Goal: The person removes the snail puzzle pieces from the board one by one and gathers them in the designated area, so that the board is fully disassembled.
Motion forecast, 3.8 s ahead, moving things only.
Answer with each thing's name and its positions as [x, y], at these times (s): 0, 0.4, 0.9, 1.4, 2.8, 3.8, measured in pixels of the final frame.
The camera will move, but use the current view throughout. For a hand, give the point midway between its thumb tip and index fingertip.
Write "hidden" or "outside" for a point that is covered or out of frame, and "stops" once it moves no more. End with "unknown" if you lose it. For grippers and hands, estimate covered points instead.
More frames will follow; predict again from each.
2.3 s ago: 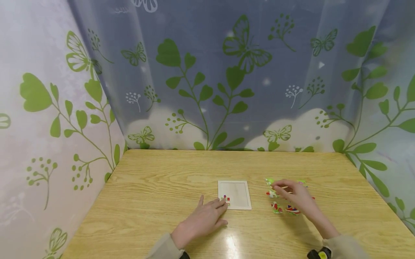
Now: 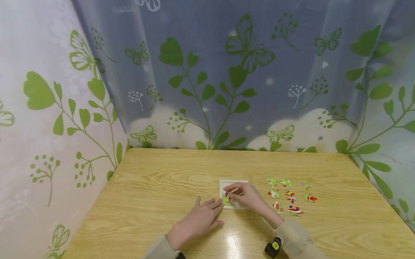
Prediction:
green and red snail puzzle piece: [226, 200] [227, 200] [238, 194] [263, 193] [313, 210] hidden
right hand: [226, 189] [226, 192] [237, 186] [260, 185] [307, 201] unknown

